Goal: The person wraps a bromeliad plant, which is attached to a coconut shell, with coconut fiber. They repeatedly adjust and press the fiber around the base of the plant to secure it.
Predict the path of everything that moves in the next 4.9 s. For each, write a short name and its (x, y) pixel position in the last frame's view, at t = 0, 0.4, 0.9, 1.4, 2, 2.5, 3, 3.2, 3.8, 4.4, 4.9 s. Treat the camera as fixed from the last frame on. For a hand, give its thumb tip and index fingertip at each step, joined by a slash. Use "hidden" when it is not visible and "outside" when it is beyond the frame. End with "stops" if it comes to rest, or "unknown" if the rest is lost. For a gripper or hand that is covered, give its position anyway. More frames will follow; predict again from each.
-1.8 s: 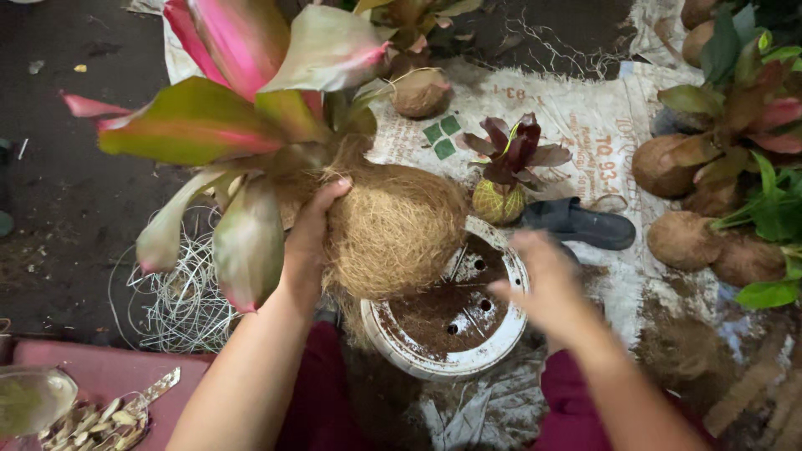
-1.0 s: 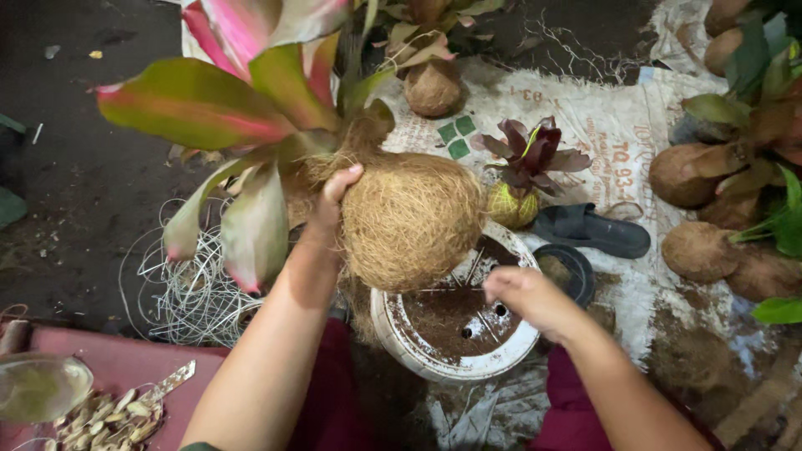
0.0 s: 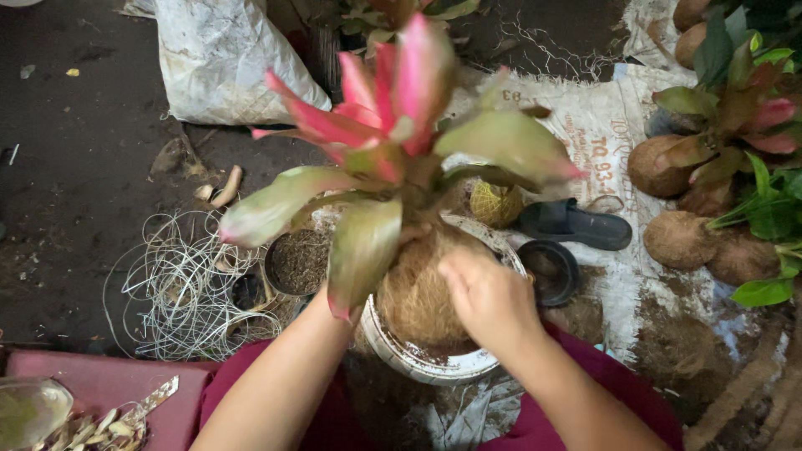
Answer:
pink and green bromeliad with coconut fiber ball: (420, 266) (407, 232) (428, 282) (433, 271) (419, 234) (424, 254) (449, 268) (436, 272) (450, 264) (428, 233) (451, 272)
left hand: (424, 229)/(411, 223) (377, 191)/(389, 195) (389, 218)/(400, 208) (429, 243)/(427, 226) (388, 202)/(385, 198) (395, 212)/(396, 206) (428, 227)/(430, 212) (446, 228)/(441, 202) (450, 224)/(450, 194) (393, 193)/(417, 199) (420, 227)/(429, 216)
right hand: (446, 271)/(448, 269) (443, 319)/(443, 331) (487, 263)/(488, 255) (461, 251)/(457, 242) (416, 340)/(417, 354) (508, 254)/(499, 254) (485, 219)/(483, 208) (467, 224)/(475, 209) (482, 223)/(480, 212) (459, 310)/(465, 326) (497, 242)/(488, 239)

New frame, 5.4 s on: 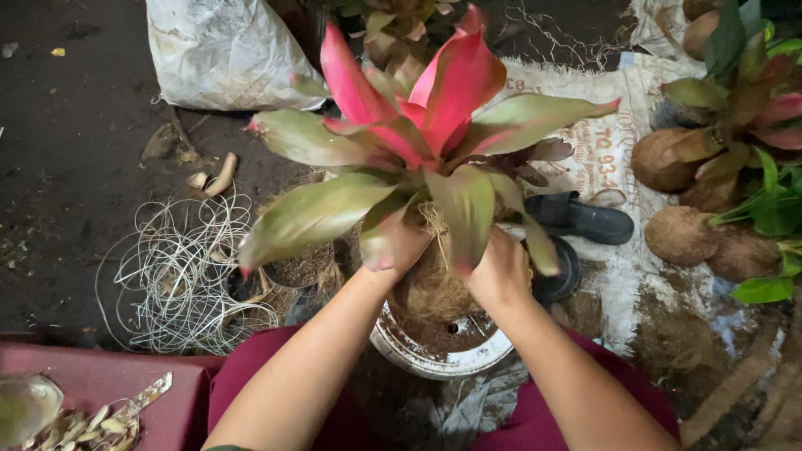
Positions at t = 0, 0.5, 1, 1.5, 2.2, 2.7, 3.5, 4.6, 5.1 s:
pink and green bromeliad with coconut fiber ball: (434, 263) (434, 263) (429, 232) (439, 262) (436, 288) (434, 249) (438, 271) (432, 275) (432, 241)
left hand: (441, 221)/(436, 198) (446, 227)/(441, 192) (402, 187)/(420, 196) (428, 228)/(431, 201) (453, 251)/(446, 215) (416, 212)/(409, 202) (426, 229)/(425, 210) (436, 237)/(420, 225) (411, 200)/(411, 205)
right hand: (462, 243)/(466, 232) (465, 244)/(472, 248) (444, 331)/(446, 345) (517, 233)/(508, 235) (466, 259)/(468, 239) (425, 321)/(429, 341) (503, 238)/(501, 236) (461, 248)/(463, 236) (434, 326)/(433, 342)

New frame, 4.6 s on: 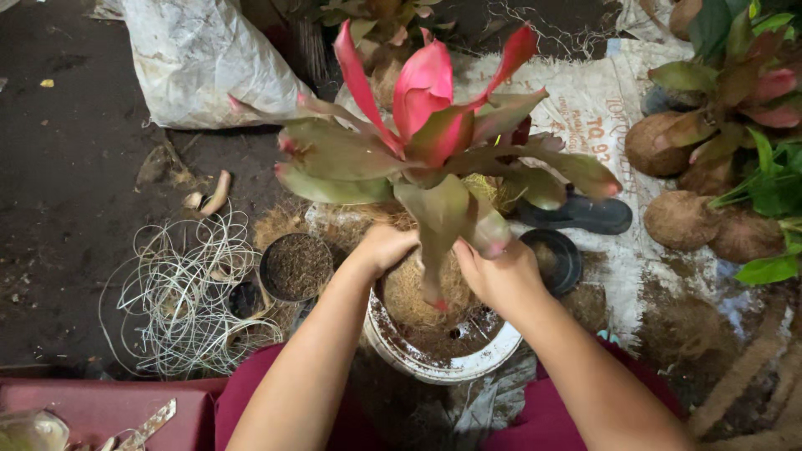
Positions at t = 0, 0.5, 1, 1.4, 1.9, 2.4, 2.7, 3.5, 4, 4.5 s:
pink and green bromeliad with coconut fiber ball: (429, 273) (427, 239) (422, 251) (439, 274) (437, 271) (423, 239) (433, 257) (433, 282) (419, 246) (418, 238)
left hand: (431, 235)/(414, 223) (402, 199)/(403, 203) (389, 207)/(400, 208) (439, 233)/(420, 207) (449, 237)/(441, 221) (400, 202)/(403, 211) (379, 197)/(396, 198) (438, 247)/(420, 212) (397, 203)/(396, 211) (375, 194)/(397, 198)
right hand: (456, 244)/(458, 232) (434, 325)/(434, 341) (507, 246)/(506, 238) (487, 223)/(482, 218) (463, 232)/(468, 234) (448, 319)/(454, 332) (454, 306)/(449, 292) (448, 237)/(453, 244) (425, 320)/(429, 334) (470, 273)/(465, 261)

